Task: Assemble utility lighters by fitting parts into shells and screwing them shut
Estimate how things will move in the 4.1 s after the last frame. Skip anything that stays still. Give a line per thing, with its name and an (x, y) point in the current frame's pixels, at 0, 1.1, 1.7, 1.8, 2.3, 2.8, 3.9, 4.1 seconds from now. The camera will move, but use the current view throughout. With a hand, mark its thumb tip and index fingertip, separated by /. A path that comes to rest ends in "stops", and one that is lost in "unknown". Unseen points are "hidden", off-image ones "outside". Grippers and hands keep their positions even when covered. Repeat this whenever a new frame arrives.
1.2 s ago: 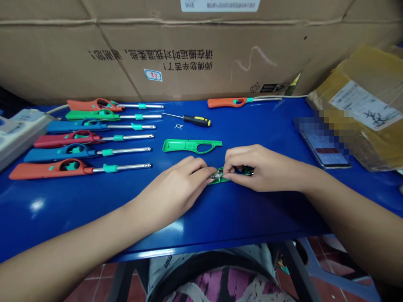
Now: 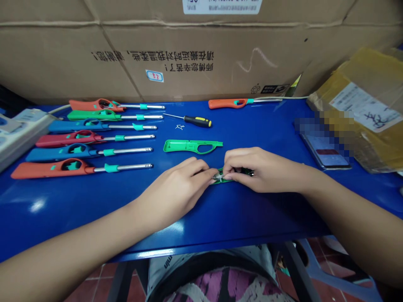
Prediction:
left hand: (213, 182)/(221, 174) (212, 183)/(221, 172) (213, 182)/(221, 171) (213, 182)/(221, 172) (213, 182)/(221, 172) (214, 182)/(222, 165) (214, 187)/(218, 173) (214, 187)/(218, 173)
right hand: (229, 176)/(229, 184) (228, 176)/(228, 181) (229, 176)/(229, 182) (230, 176)/(229, 182) (229, 176)/(230, 181) (222, 170)/(226, 177) (222, 176)/(229, 178) (221, 177)/(228, 179)

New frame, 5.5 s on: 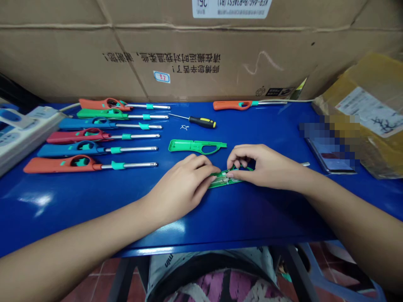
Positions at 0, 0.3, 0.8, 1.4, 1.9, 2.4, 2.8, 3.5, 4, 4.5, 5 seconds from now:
green utility lighter body with metal nozzle: (224, 179) (226, 177) (223, 173) (220, 170) (223, 167) (222, 168) (222, 169) (221, 169) (221, 170) (221, 169) (216, 170)
left hand: (214, 178)/(222, 174) (215, 177)/(222, 173) (210, 171)/(218, 167) (211, 170)/(216, 165) (209, 176)/(226, 165) (211, 182)/(227, 173) (212, 184)/(228, 175) (212, 185)/(227, 176) (213, 186)/(228, 177) (213, 184)/(229, 176) (186, 149)/(190, 136)
right hand: (228, 175)/(231, 172) (229, 167)/(233, 167) (227, 164)/(229, 162) (232, 174)/(232, 163) (239, 158)/(238, 156) (242, 168)/(244, 161) (235, 173)/(231, 164) (234, 172)/(229, 164) (234, 171)/(230, 165) (232, 171)/(229, 164) (232, 147)/(227, 144)

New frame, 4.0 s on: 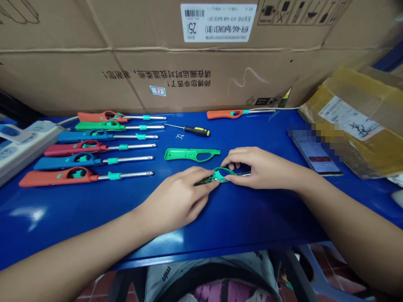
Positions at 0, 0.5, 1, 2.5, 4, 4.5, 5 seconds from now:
green lighter shell half: (192, 154) (192, 154) (192, 155) (208, 159) (207, 175) stops
left hand: (208, 192)/(222, 183) (208, 190)/(223, 182) (181, 157)/(185, 145) (200, 168)/(201, 156) (196, 184)/(200, 174) (193, 187)/(199, 174) (199, 189)/(203, 176)
right hand: (228, 177)/(223, 171) (226, 177)/(223, 170) (225, 154)/(221, 152) (240, 153)/(236, 155) (223, 181)/(219, 170) (223, 181)/(218, 171) (221, 182)/(214, 168)

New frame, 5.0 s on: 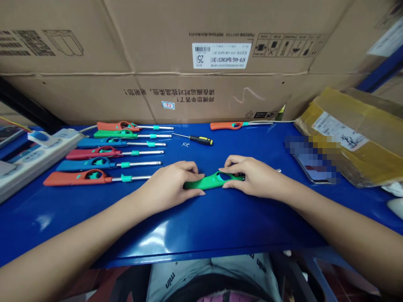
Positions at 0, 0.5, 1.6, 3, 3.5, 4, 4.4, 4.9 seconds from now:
green utility lighter body with metal nozzle: (213, 184) (212, 175) (214, 172) (213, 173) (214, 174) (213, 174) (214, 170) (212, 167)
green lighter shell half: (211, 180) (211, 172) (212, 170) (212, 175) (213, 176) (213, 176) (213, 171) (211, 168)
left hand: (202, 192)/(207, 180) (202, 179)/(207, 168) (204, 178)/(206, 174) (207, 183)/(213, 171) (208, 182)/(212, 173) (207, 183)/(210, 174) (203, 178)/(206, 168) (204, 176)/(205, 169)
right hand: (223, 187)/(217, 173) (224, 179)/(214, 167) (229, 173)/(229, 167) (226, 179)/(215, 167) (222, 179)/(216, 172) (221, 182)/(220, 171) (231, 171)/(231, 169) (233, 167)/(236, 168)

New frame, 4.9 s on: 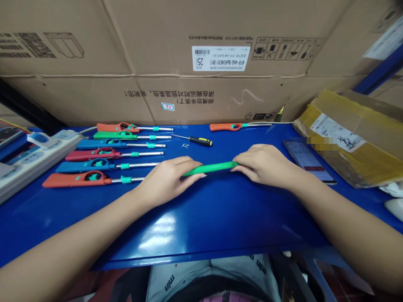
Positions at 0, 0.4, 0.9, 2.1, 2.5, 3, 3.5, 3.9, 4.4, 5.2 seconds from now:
green utility lighter body with metal nozzle: (212, 168) (213, 169) (218, 169) (220, 168) (219, 179) (220, 183) (220, 183) (220, 183) (236, 201) (236, 201)
black and yellow screwdriver: (196, 140) (196, 140) (196, 140) (196, 140) (196, 140) (196, 140) (196, 140) (196, 140) (196, 140) (217, 145)
left hand: (204, 177)/(205, 170) (206, 179)/(206, 172) (207, 163)/(203, 181) (198, 156)/(204, 158) (176, 150)/(179, 146) (179, 154)/(183, 149) (176, 153)/(177, 152) (172, 154)/(172, 152) (181, 149)/(182, 148) (191, 154)/(194, 151)
right hand: (233, 169)/(236, 169) (233, 167)/(227, 166) (224, 174)/(216, 158) (221, 179)/(217, 163) (221, 187)/(216, 176) (221, 193)/(217, 181) (219, 192)/(215, 180) (220, 192)/(214, 180) (208, 155)/(209, 142) (228, 149)/(230, 150)

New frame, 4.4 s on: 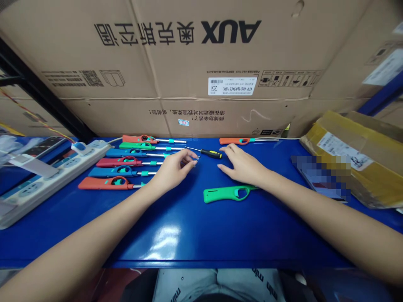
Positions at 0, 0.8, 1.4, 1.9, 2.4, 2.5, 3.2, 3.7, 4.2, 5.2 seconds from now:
green utility lighter body with metal nozzle: (231, 193) (231, 193) (231, 193) (231, 193) (231, 193) (231, 193) (231, 193) (285, 203) (274, 205) (247, 212)
black and yellow screwdriver: (208, 153) (228, 159) (256, 150) (262, 151) (254, 159) (251, 159) (262, 154) (267, 152) (268, 151) (251, 169)
small silver screw: (197, 160) (203, 164) (208, 170) (210, 169) (212, 175) (213, 176) hidden hidden hidden (219, 172)
left hand: (196, 160)/(196, 159) (205, 165)/(207, 162) (205, 171)/(205, 164) (209, 174)/(209, 168) (212, 176)/(211, 171) (212, 175)/(211, 171) (202, 158)/(200, 155) (286, 216)/(282, 212) (289, 208)/(289, 205) (223, 170)/(216, 169)
right hand: (219, 166)/(220, 154) (237, 162)/(239, 163) (268, 137)/(266, 144) (265, 138)/(267, 144) (258, 143)/(257, 150) (257, 146)/(254, 151) (267, 141)/(265, 147) (273, 137)/(273, 144) (275, 137)/(276, 144) (257, 155)/(255, 161)

